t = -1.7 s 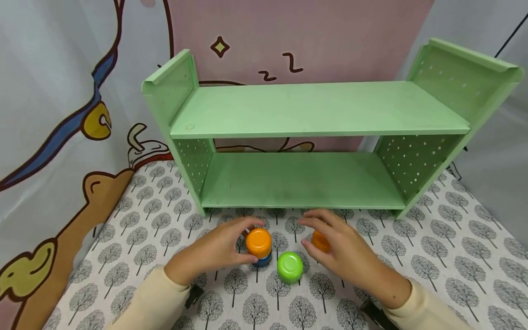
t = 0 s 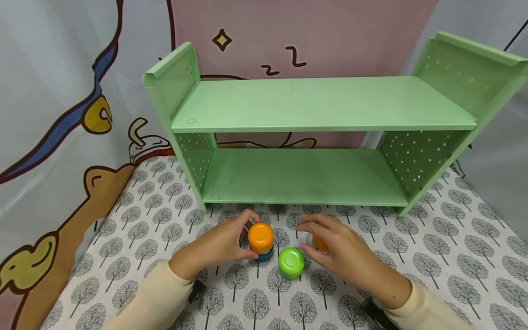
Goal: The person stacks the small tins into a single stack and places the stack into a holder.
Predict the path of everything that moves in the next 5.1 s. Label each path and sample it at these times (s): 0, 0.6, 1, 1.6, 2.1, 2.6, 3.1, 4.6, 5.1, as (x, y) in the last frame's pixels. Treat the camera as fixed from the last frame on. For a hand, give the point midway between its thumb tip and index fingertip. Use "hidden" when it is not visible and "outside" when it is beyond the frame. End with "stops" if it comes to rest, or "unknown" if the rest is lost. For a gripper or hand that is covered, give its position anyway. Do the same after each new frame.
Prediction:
right hand: (304, 240) (303, 245) (301, 249) (300, 260) (299, 263) (297, 265) (296, 267) (297, 275) (298, 275)

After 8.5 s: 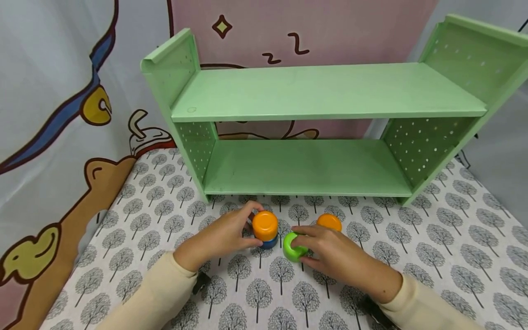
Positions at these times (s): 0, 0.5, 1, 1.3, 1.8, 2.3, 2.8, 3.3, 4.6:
small green tin: (295, 247) (294, 247) (295, 247) (295, 248) (295, 247) (294, 244) (294, 242) (296, 239) (297, 232)
right hand: (301, 257) (301, 258) (302, 258) (301, 257) (303, 258) (301, 255) (301, 253) (302, 250) (303, 242)

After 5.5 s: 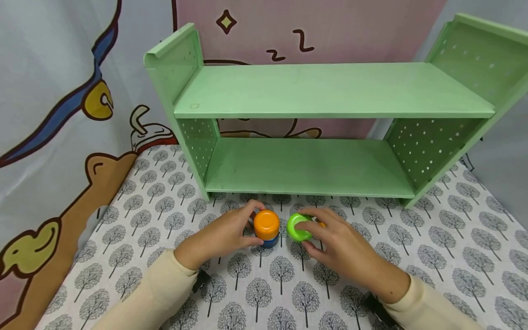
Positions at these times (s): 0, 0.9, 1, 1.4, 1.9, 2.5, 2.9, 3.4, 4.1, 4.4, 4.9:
small green tin: (299, 227) (299, 225) (298, 225) (297, 224) (296, 224) (295, 225) (294, 225) (293, 226) (289, 225) (288, 223) (284, 220)
right hand: (306, 238) (306, 236) (307, 237) (306, 235) (304, 234) (302, 236) (301, 235) (300, 236) (296, 235) (295, 232) (292, 231)

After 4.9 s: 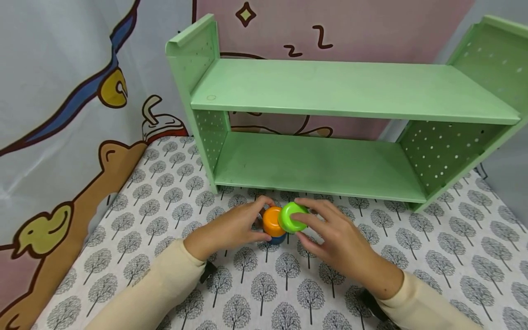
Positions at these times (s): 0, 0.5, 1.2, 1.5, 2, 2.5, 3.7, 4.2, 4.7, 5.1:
small green tin: (294, 217) (289, 215) (285, 215) (284, 214) (283, 214) (282, 213) stops
right hand: (301, 228) (296, 226) (292, 225) (291, 224) (290, 223) (289, 222) (286, 220) (284, 219) (287, 217) (293, 217)

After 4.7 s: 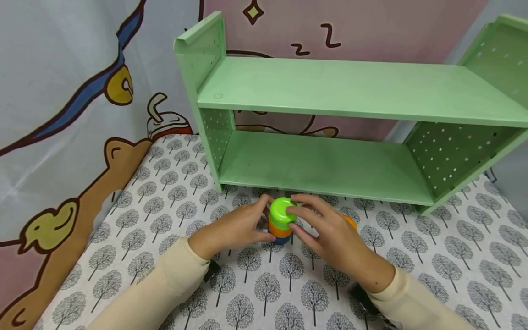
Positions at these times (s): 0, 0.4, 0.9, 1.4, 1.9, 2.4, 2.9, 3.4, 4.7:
right hand: (292, 218) (298, 218) (304, 216) (312, 218) (321, 219) (327, 221) (331, 221) (335, 224) (349, 225)

